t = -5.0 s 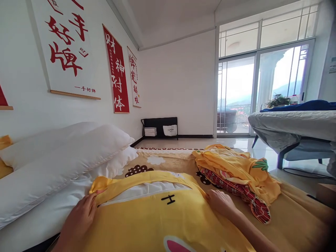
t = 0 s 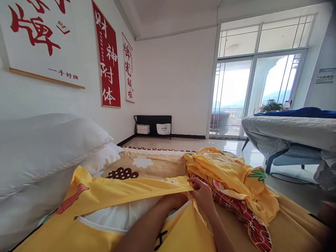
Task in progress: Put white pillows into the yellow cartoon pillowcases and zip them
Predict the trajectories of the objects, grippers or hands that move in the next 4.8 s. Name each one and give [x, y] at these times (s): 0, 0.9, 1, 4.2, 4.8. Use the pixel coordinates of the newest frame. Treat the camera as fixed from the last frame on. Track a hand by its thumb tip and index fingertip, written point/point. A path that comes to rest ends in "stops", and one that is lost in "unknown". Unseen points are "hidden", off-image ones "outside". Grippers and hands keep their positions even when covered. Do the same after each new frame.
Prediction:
yellow rabbit pillowcase: [136, 200] [135, 206] [136, 205] [221, 236] outside
white pillow: [121, 216] [97, 242] [91, 245] outside outside
left hand: [187, 206]/[190, 204] [172, 232]/[172, 228] [170, 233]/[169, 233] unknown
right hand: [190, 186]/[188, 183] [191, 179]/[189, 188] [194, 178]/[192, 184] [218, 149]/[241, 157] [222, 198]/[231, 209]

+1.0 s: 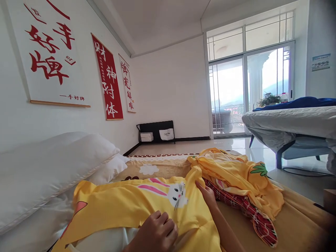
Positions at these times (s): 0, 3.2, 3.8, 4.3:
yellow rabbit pillowcase: [144, 209] [215, 224] outside outside
white pillow: [110, 241] outside outside outside
right hand: [195, 180]/[195, 187] [205, 151]/[223, 156] [222, 196]/[231, 206] [236, 209]/[242, 220]

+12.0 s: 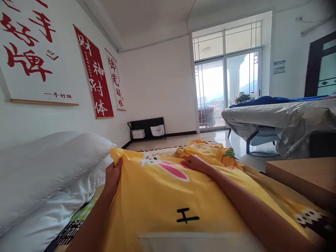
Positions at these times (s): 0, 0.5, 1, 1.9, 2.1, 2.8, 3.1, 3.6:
yellow rabbit pillowcase: [181, 203] [188, 182] [181, 187] [176, 197] [181, 199] [183, 197] [176, 196] [174, 203]
white pillow: [194, 243] [176, 235] [188, 230] [181, 243] outside outside [174, 246] outside
right hand: [181, 163]/[189, 170] [188, 120]/[198, 127] [174, 131]/[184, 136] [180, 142]/[188, 150] [134, 151]/[139, 144] [117, 154]/[124, 157] [154, 159]/[161, 161] [175, 156]/[181, 159]

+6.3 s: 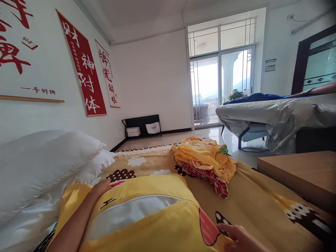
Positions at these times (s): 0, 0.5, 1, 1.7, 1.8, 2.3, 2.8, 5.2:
yellow rabbit pillowcase: [136, 213] [131, 226] [131, 233] [129, 214] [129, 210] [135, 206] [134, 207] [140, 199]
white pillow: [129, 212] [118, 220] [124, 214] [131, 214] [131, 213] [131, 215] [130, 219] hidden
left hand: [115, 186]/[114, 186] [163, 223]/[172, 209] [175, 206]/[178, 193] [183, 192]/[182, 189] [183, 188]/[183, 184] [185, 192]/[186, 185] [184, 189]/[185, 182] unknown

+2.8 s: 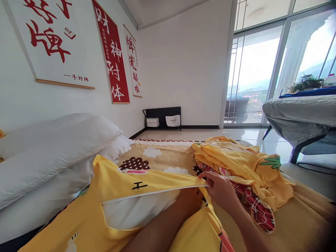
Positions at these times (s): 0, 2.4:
right hand: [207, 184]/[199, 180] [219, 189]/[204, 185]

